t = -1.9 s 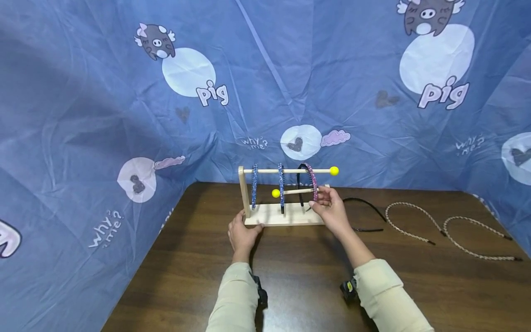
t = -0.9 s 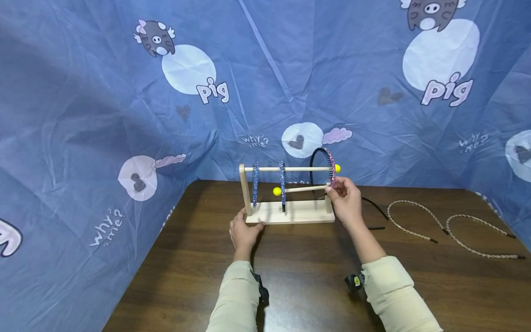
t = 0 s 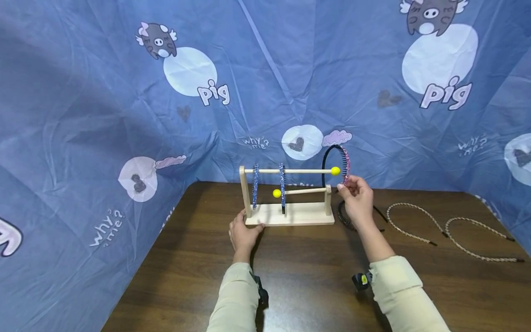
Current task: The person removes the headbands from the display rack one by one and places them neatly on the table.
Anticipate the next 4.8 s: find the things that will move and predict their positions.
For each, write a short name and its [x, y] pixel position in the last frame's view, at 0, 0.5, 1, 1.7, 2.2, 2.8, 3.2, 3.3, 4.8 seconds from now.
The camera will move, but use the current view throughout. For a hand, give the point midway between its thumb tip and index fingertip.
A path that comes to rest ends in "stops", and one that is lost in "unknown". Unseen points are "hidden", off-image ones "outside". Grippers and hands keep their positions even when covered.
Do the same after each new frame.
pink glitter headband: [347, 158] [358, 157] [366, 157] [365, 184] [355, 204] [316, 225] [298, 235] [293, 238] [276, 260]
right hand: [335, 182] [343, 182] [350, 183] [353, 206] [344, 229] [318, 252] [308, 259] [305, 259] [296, 273]

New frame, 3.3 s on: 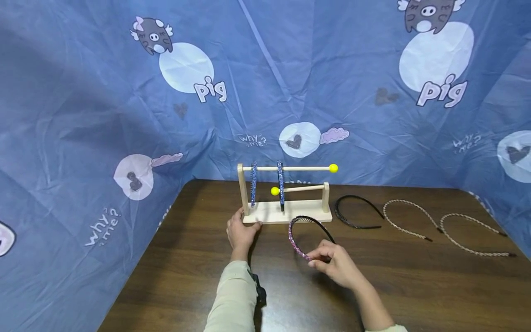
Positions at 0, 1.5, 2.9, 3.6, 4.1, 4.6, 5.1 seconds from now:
pink glitter headband: [291, 235] [274, 257] stops
blue glitter headband: [281, 179] [281, 179] [281, 179] [282, 179] [284, 177] [297, 170] [311, 165]
right hand: [304, 257] [294, 270] [285, 199] [279, 194] [282, 194] [294, 192] [305, 188]

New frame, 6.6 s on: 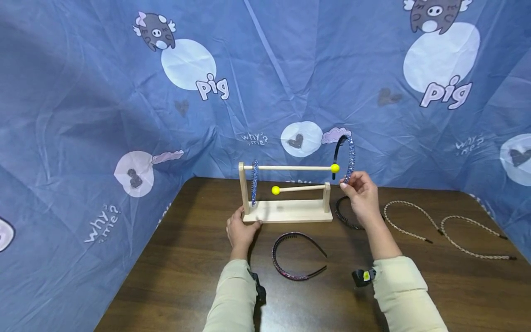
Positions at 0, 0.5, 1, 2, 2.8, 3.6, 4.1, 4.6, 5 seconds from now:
blue glitter headband: [352, 153] [363, 162] [365, 174] [356, 206] [337, 232] [335, 244] [329, 248] [328, 249] [333, 242]
right hand: [339, 183] [348, 191] [349, 203] [350, 231] [349, 256] [348, 263] [343, 264] [343, 263] [338, 251]

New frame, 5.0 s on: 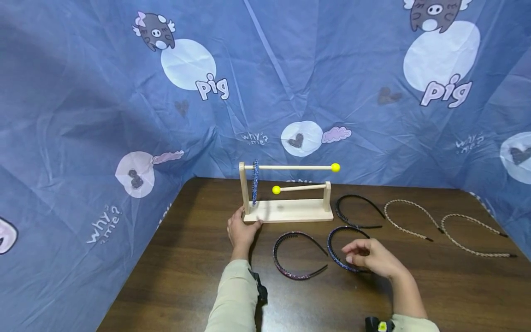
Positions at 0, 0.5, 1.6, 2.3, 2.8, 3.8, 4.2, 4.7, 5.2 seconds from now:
blue glitter headband: [256, 180] [256, 180] [256, 180] [256, 180] [263, 180] [300, 156] [319, 151] [348, 148] [363, 152]
right hand: [339, 250] [314, 227] [273, 196] [257, 188] [264, 188] [296, 175] [313, 173] [337, 172] [349, 175]

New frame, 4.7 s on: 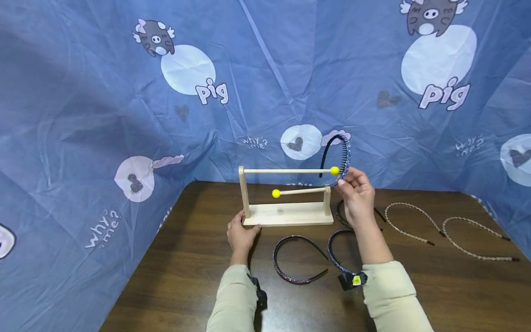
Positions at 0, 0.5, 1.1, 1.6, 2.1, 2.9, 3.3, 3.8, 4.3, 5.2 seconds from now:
blue glitter headband: [347, 151] [362, 155] [370, 170] [372, 187] [381, 201] [396, 218] [399, 227] [406, 237] [402, 248] [391, 258]
right hand: [336, 175] [348, 177] [355, 194] [357, 210] [365, 226] [382, 241] [390, 247] [402, 258] [407, 264] [397, 272]

